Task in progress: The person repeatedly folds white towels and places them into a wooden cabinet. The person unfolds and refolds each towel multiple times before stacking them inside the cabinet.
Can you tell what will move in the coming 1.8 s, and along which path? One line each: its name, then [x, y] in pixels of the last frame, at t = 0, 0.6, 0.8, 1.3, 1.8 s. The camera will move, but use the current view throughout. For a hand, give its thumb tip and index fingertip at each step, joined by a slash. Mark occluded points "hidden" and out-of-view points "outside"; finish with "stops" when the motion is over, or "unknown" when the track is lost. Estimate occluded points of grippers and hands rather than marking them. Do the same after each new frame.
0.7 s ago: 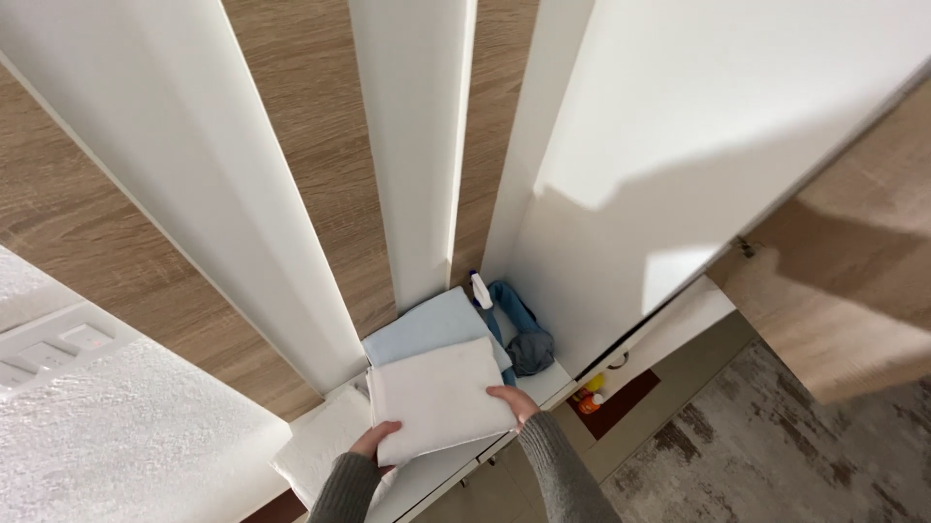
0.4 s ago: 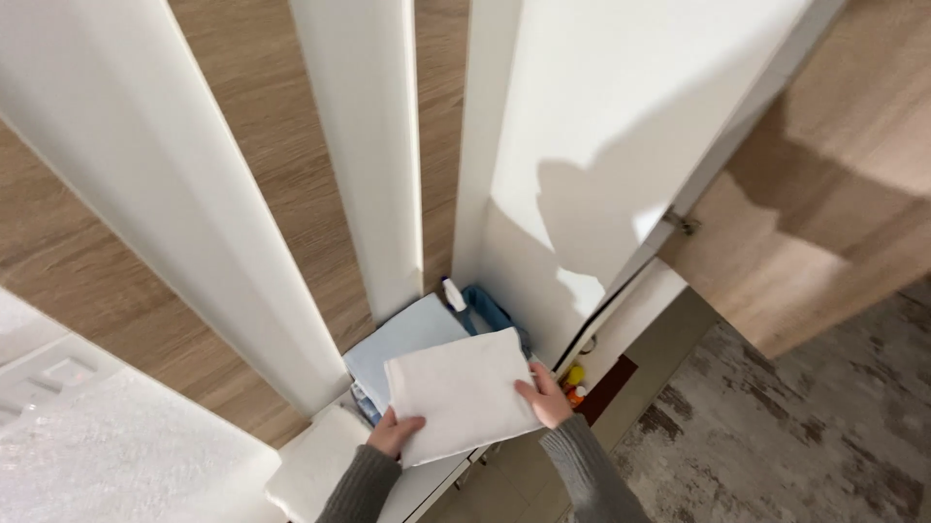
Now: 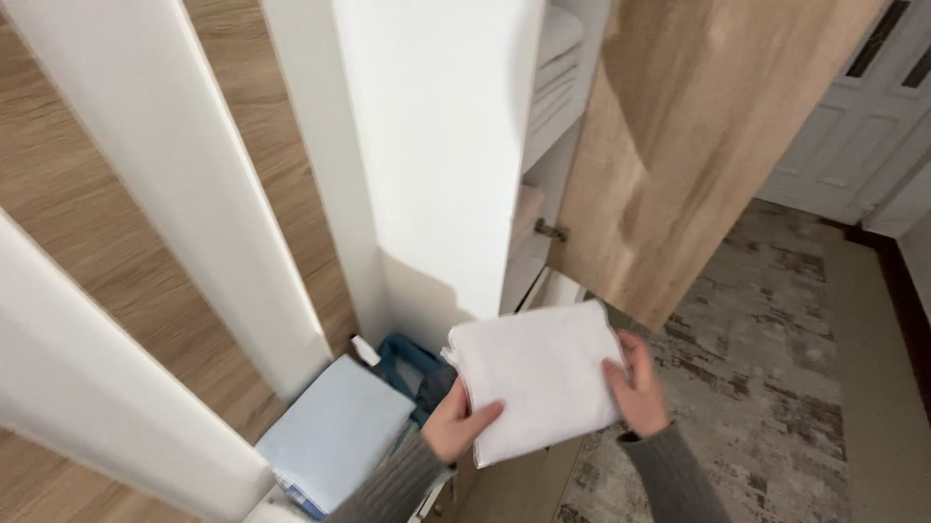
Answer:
folded white towel: [537, 381] outside outside [530, 2] [532, 2]
left hand: [497, 405]/[480, 363] outside outside [497, 60]/[473, 14] [522, 96]/[514, 53]
right hand: [604, 362]/[615, 340] outside outside [599, 4]/outside outside

